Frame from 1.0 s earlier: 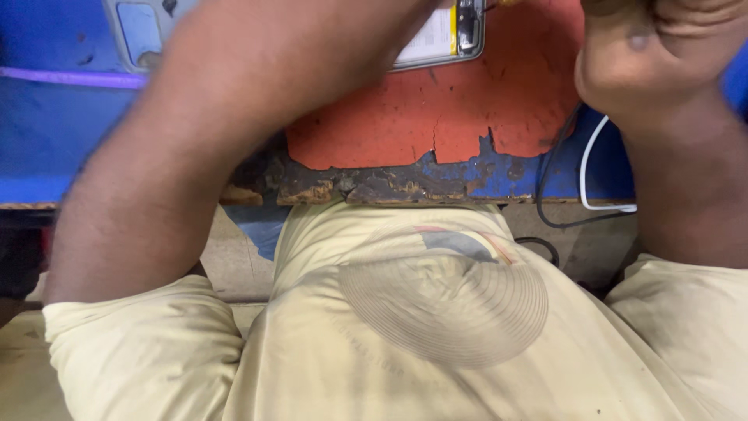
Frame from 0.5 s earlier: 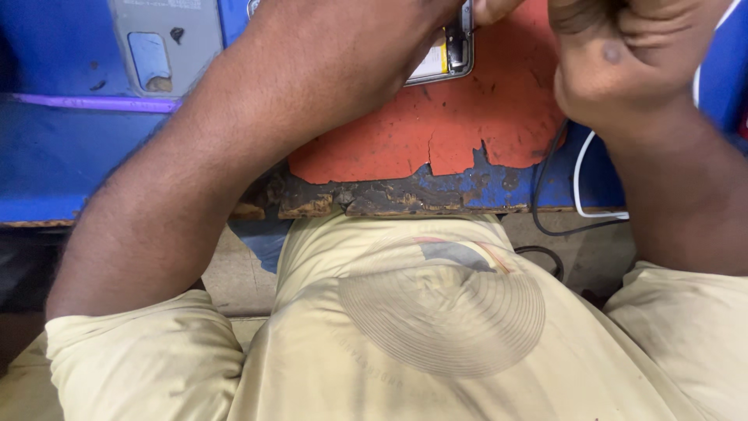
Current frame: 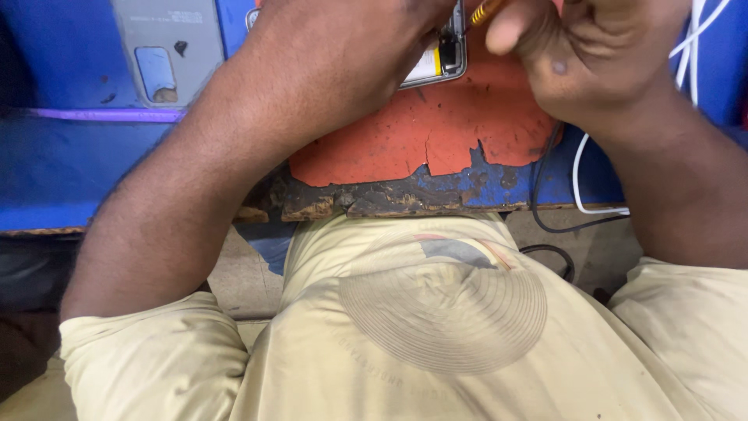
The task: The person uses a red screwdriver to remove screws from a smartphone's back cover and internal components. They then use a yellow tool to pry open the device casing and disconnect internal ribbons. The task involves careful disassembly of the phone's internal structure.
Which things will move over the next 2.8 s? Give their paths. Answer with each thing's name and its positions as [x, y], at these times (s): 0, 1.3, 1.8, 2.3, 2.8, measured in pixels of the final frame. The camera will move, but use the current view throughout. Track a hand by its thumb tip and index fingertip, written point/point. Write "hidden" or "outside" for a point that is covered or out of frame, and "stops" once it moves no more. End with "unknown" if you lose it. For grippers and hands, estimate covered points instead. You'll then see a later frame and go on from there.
gold-orange precision screwdriver: [487, 9] outside outside outside outside
left hand: [437, 26]/[437, 8] [456, 49]/[458, 16] [455, 40]/[445, 21] [290, 6]/outside unknown
right hand: [520, 21]/[517, 4] outside outside outside outside

